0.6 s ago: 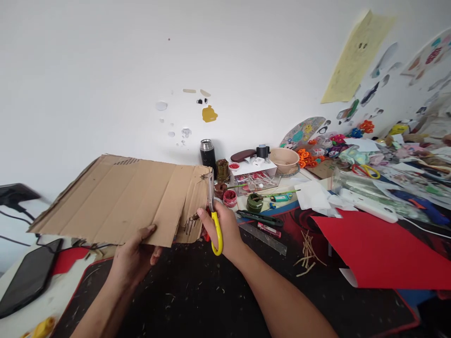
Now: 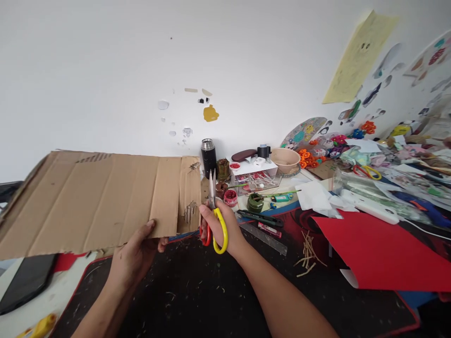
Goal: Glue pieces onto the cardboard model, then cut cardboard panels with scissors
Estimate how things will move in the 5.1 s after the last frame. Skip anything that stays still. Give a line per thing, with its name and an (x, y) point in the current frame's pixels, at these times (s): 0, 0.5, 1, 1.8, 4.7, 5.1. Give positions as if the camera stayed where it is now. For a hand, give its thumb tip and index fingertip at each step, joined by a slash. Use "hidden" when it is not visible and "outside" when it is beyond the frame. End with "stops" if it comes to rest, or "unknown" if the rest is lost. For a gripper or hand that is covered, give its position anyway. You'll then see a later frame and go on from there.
large brown cardboard sheet: (106, 202) (121, 203) (134, 204) (95, 213) (103, 229) (99, 237)
scissors with yellow and red handles: (214, 214) (210, 219) (210, 216) (213, 217) (201, 230) (201, 230)
right hand: (197, 206)/(203, 211) (193, 215)/(203, 219) (204, 215)/(206, 214) (193, 210)/(197, 215) (179, 225)/(195, 236) (179, 227)/(193, 236)

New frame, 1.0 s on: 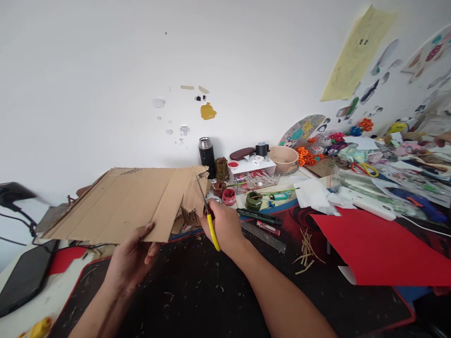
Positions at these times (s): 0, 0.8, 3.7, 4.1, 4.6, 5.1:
large brown cardboard sheet: (130, 205) (89, 215) (98, 230) (94, 239) (93, 237) (90, 222)
scissors with yellow and red handles: (209, 215) (211, 217) (200, 230) (200, 229) (200, 230) (204, 226)
left hand: (155, 223)/(145, 239) (148, 217)/(149, 220) (176, 233)/(188, 257) (176, 234)/(192, 256) (179, 233)/(192, 255) (169, 231)/(186, 249)
right hand: (202, 214)/(204, 213) (190, 210)/(195, 215) (177, 225)/(194, 236) (176, 227)/(191, 236) (177, 224)/(188, 237) (184, 216)/(194, 231)

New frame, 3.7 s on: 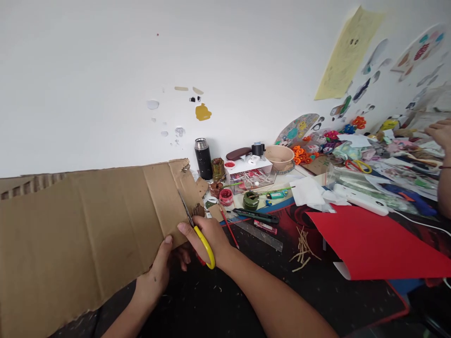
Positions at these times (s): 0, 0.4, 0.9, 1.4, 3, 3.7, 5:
large brown cardboard sheet: (92, 235) (88, 243) (87, 241) (84, 227) hidden (92, 240) (95, 238)
right hand: (173, 227)/(191, 238) (173, 229)/(188, 237) (174, 226)/(185, 238) (181, 218)/(190, 233) (182, 220)/(194, 233) (180, 219)/(191, 235) (178, 221)/(189, 234)

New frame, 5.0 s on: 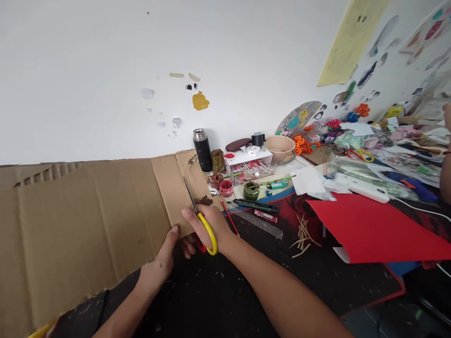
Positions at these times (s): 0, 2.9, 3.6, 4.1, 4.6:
large brown cardboard sheet: (95, 228) (94, 220) (96, 217) stops
right hand: (178, 211)/(190, 224) (174, 216)/(185, 222) (171, 226)/(181, 223) (170, 230)/(182, 227) (170, 232)/(182, 228)

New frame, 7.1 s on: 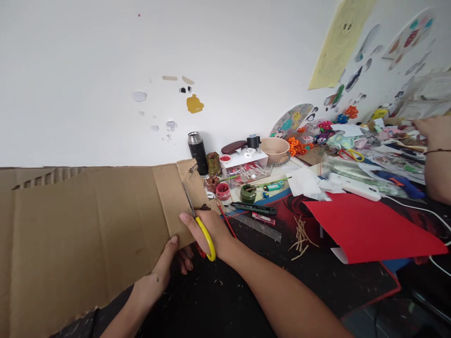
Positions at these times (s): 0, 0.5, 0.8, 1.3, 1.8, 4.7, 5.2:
large brown cardboard sheet: (90, 237) (91, 237) (91, 237) (92, 238) (92, 239) (92, 201) (98, 207)
scissors with yellow and red handles: (197, 222) (197, 221) (197, 222) (196, 222) (197, 223) (214, 205) (215, 204)
right hand: (176, 216)/(187, 231) (181, 213)/(190, 233) (181, 212)/(188, 233) (181, 212)/(186, 234) (181, 213)/(190, 234) (197, 193)/(203, 206) (197, 193)/(203, 204)

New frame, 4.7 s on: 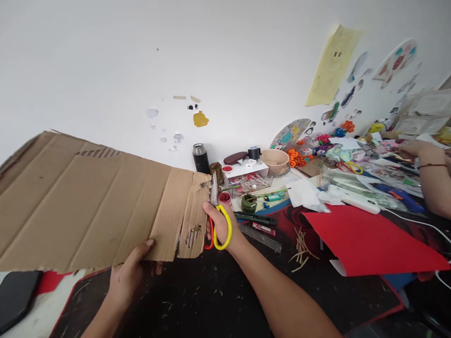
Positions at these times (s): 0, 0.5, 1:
large brown cardboard sheet: (106, 207) (109, 213) (113, 218)

